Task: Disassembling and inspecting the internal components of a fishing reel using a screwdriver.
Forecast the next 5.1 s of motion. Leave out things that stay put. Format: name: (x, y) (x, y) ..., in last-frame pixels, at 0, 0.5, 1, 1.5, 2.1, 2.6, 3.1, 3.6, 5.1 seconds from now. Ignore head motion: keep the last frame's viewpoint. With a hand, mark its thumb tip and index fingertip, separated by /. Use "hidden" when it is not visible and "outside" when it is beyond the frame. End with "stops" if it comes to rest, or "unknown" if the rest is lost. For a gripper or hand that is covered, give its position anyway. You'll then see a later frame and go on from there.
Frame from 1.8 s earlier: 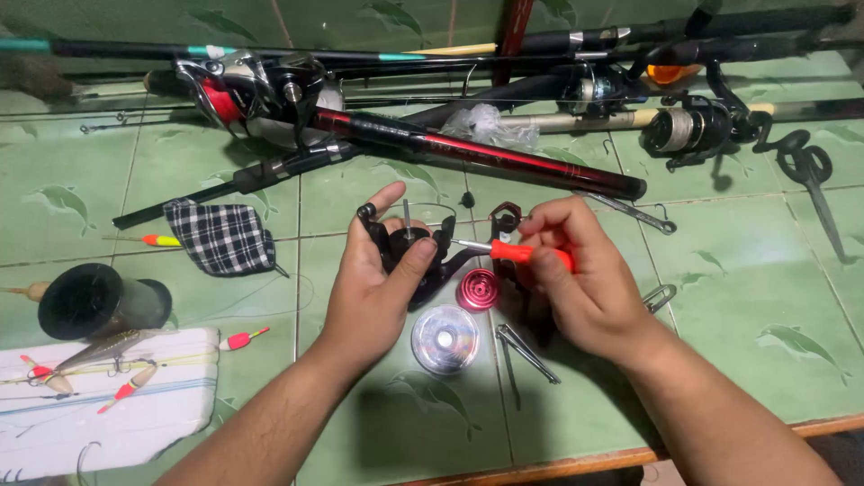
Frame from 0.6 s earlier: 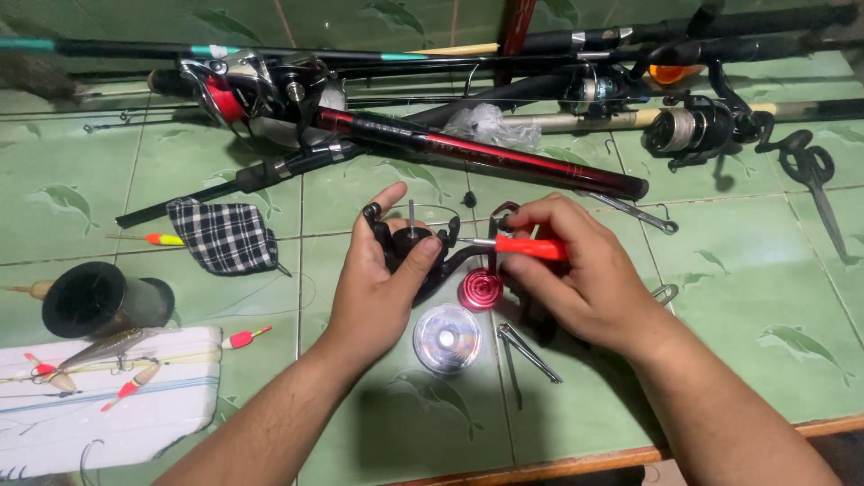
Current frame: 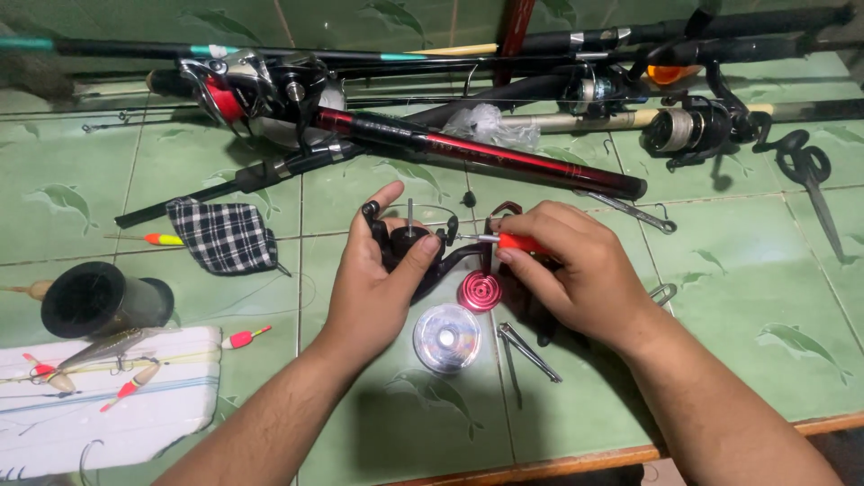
black spinning reel body: (413, 252) (386, 241) (394, 232) (405, 240) (393, 246) (411, 255) (413, 252) (418, 253) (412, 247)
orange-handled screwdriver: (513, 242) (517, 240) (516, 241) (523, 246) (546, 229) (501, 268) (503, 269) (492, 265) (509, 241)
wire bail arm with black ends: (424, 205) (387, 198) (393, 195) (422, 198) (409, 203) (421, 224) (422, 227) (416, 247) (416, 226)
left hand: (432, 240)/(397, 188) (407, 226)/(365, 188) (409, 234)/(343, 176) (440, 251)/(406, 177) (425, 259)/(384, 181) (441, 254)/(403, 179) (452, 261)/(415, 188) (455, 264)/(437, 195) (446, 253)/(408, 184)
right hand: (504, 248)/(494, 228) (505, 246)/(496, 228) (503, 242)/(503, 240) (502, 252)/(498, 239) (524, 230)/(512, 210) (490, 277)/(481, 249) (496, 274)/(485, 254) (501, 262)/(478, 261) (526, 241)/(517, 228)

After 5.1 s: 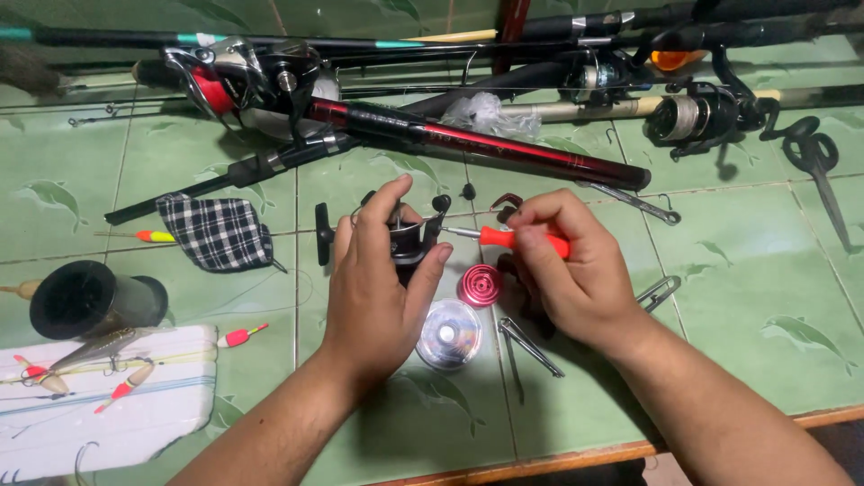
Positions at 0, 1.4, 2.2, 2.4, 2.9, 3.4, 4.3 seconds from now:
black spinning reel body: (408, 246) (408, 249) (409, 249) (403, 245) (392, 242) (399, 249) (425, 287)
orange-handled screwdriver: (508, 238) (507, 236) (499, 235) (507, 232) (522, 221) (537, 211) (525, 266)
wire bail arm with black ends: (412, 224) (416, 223) (417, 224) (409, 221) (402, 216) (408, 189) (429, 203)
left hand: (443, 251)/(403, 181) (441, 254)/(396, 179) (439, 256)/(403, 183) (433, 250)/(397, 182) (427, 240)/(388, 178) (399, 218)/(385, 172) (419, 271)/(453, 194)
right hand: (525, 238)/(516, 225) (515, 249)/(517, 202) (490, 250)/(489, 231) (501, 247)/(502, 228) (514, 255)/(482, 232) (521, 213)/(507, 194) (494, 271)/(482, 254)

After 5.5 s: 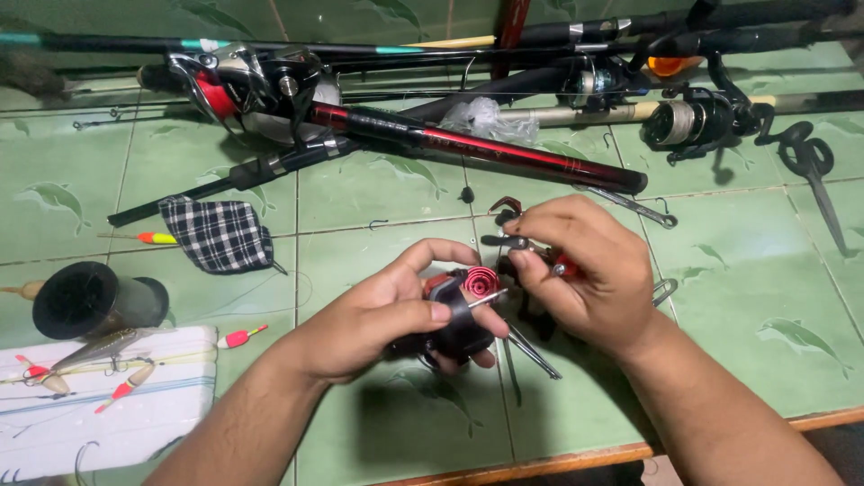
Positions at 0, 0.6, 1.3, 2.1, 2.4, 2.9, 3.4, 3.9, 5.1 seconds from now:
black spinning reel body: (451, 321) (406, 237) (403, 231) (422, 259) (433, 266) (437, 277) (408, 229) (413, 224) (412, 235)
orange-handled screwdriver: (564, 266) (609, 187) (574, 197) (520, 252) (522, 263) (512, 267) (507, 254) (504, 252) (510, 243)
wire bail arm with black ends: (508, 242) (554, 167) (525, 188) (537, 192) stops
small red reel side cover: hidden hidden hidden (442, 246) (453, 254) (465, 265) hidden hidden (442, 226)
left hand: (441, 311)/(476, 263) (404, 239)/(402, 190) (374, 205)/(411, 190) (451, 274)/(442, 220) (463, 283)/(453, 219) (459, 287)/(454, 246) (380, 213)/(391, 186) (413, 233)/(391, 191) (409, 264)/(422, 200)
right hand: (515, 256)/(516, 229) (570, 174)/(574, 152) (533, 207)/(544, 175) (488, 265)/(479, 206) (485, 273)/(484, 225) (474, 284)/(482, 244) (483, 280)/(497, 226) (493, 261)/(479, 235) (498, 255)/(486, 232)

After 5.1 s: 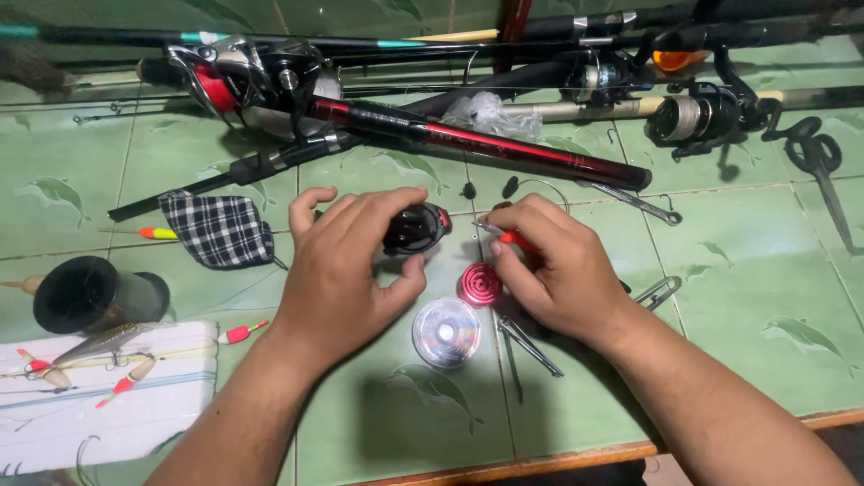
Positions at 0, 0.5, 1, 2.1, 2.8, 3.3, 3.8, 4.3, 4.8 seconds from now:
black spinning reel body: (413, 229) (425, 246) (446, 273) (435, 257) (420, 248) (413, 229) (412, 227) (409, 231) (401, 227)
orange-handled screwdriver: (512, 238) (526, 253) (520, 265) (538, 236) (526, 217) (523, 219) (520, 219) (518, 223) (515, 225)
small red reel side cover: (443, 220) (462, 236) (477, 255) (511, 220) (490, 251) stops
left hand: (410, 258)/(422, 193) (429, 274)/(436, 201) (463, 279)/(464, 243) (445, 261)/(445, 221) (426, 254)/(442, 205) (435, 267)/(451, 229) (422, 267)/(433, 241) (423, 261)/(430, 240) (416, 252)/(421, 240)
right hand: (499, 249)/(487, 226) (495, 271)/(507, 237) (480, 286)/(496, 252) (510, 239)/(512, 224) (504, 226)/(507, 207) (500, 232)/(503, 213) (499, 236)/(503, 211) (495, 240)/(499, 215) (493, 240)/(496, 216)

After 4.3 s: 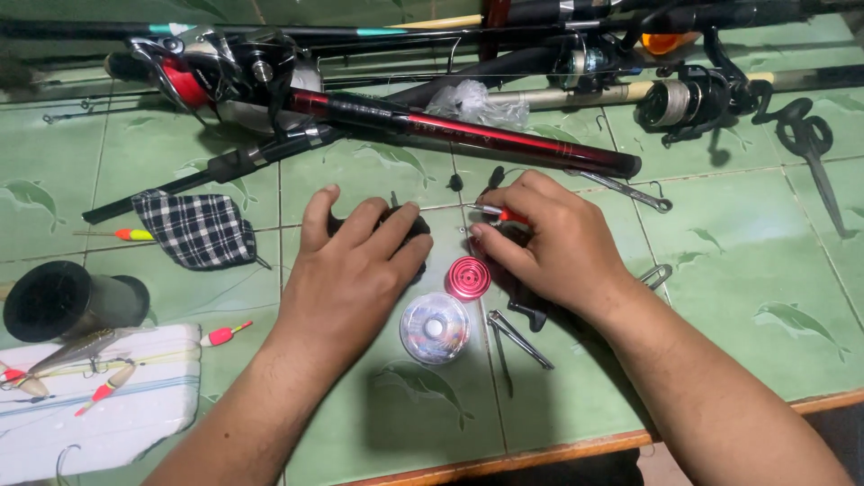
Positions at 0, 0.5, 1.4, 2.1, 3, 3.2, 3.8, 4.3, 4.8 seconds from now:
black spinning reel body: (394, 225) (386, 222) (416, 241) (424, 254) (389, 214) (410, 225) (416, 227) (422, 240) (424, 235)
orange-handled screwdriver: (506, 215) (504, 216) (505, 248) (493, 258) (515, 228) (515, 225) (504, 228) (496, 243) (505, 232)
left hand: (410, 256)/(416, 234) (402, 247)/(406, 234) (388, 267)/(427, 251) (394, 278)/(437, 271) (409, 244)/(409, 232) (429, 260)/(429, 253) (427, 254)/(430, 240) (430, 262)/(435, 259) (431, 264)/(439, 254)
right hand: (484, 233)/(487, 206) (481, 233)/(484, 208) (479, 249)/(466, 227) (480, 277)/(478, 260) (491, 239)/(490, 220) (490, 237)/(491, 219) (483, 243)/(478, 221) (477, 253)/(470, 238) (478, 240)/(474, 232)

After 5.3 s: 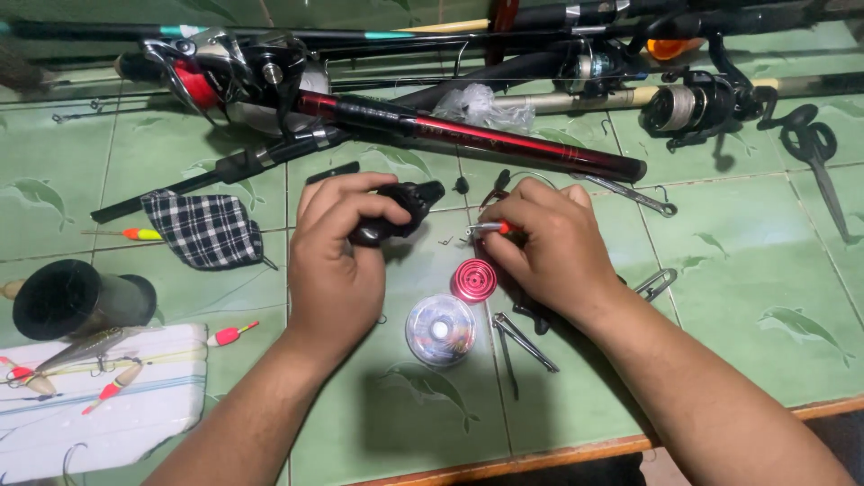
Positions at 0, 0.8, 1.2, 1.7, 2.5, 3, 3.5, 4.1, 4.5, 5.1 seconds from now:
black spinning reel body: (397, 212) (389, 203) (412, 212) (391, 214) (386, 204) (383, 208) (392, 215) (398, 217) (400, 219) (423, 255)
orange-handled screwdriver: (504, 228) (508, 235) (506, 231) (533, 200) (480, 235) stops
small silver wrench: (633, 194) (633, 194) (633, 194) (633, 194) (633, 194) (617, 188) (592, 209) (575, 202) (574, 165) (469, 256)
left hand: (370, 246)/(401, 220) (392, 235)/(383, 165) (398, 238)/(407, 189) (357, 198)/(393, 193) (379, 206)/(393, 183) (370, 201)/(389, 188) (374, 206)/(395, 181) (387, 221)/(398, 177) (387, 221)/(402, 179) (403, 253)/(433, 214)
right hand: (488, 236)/(486, 226) (488, 246)/(478, 220) (498, 243)/(495, 218) (538, 214)/(526, 192) (730, 114)/(712, 105) (644, 210)/(640, 196) (619, 227)/(617, 209) (594, 224)/(590, 195) (592, 191)/(585, 176) (495, 262)/(493, 270)

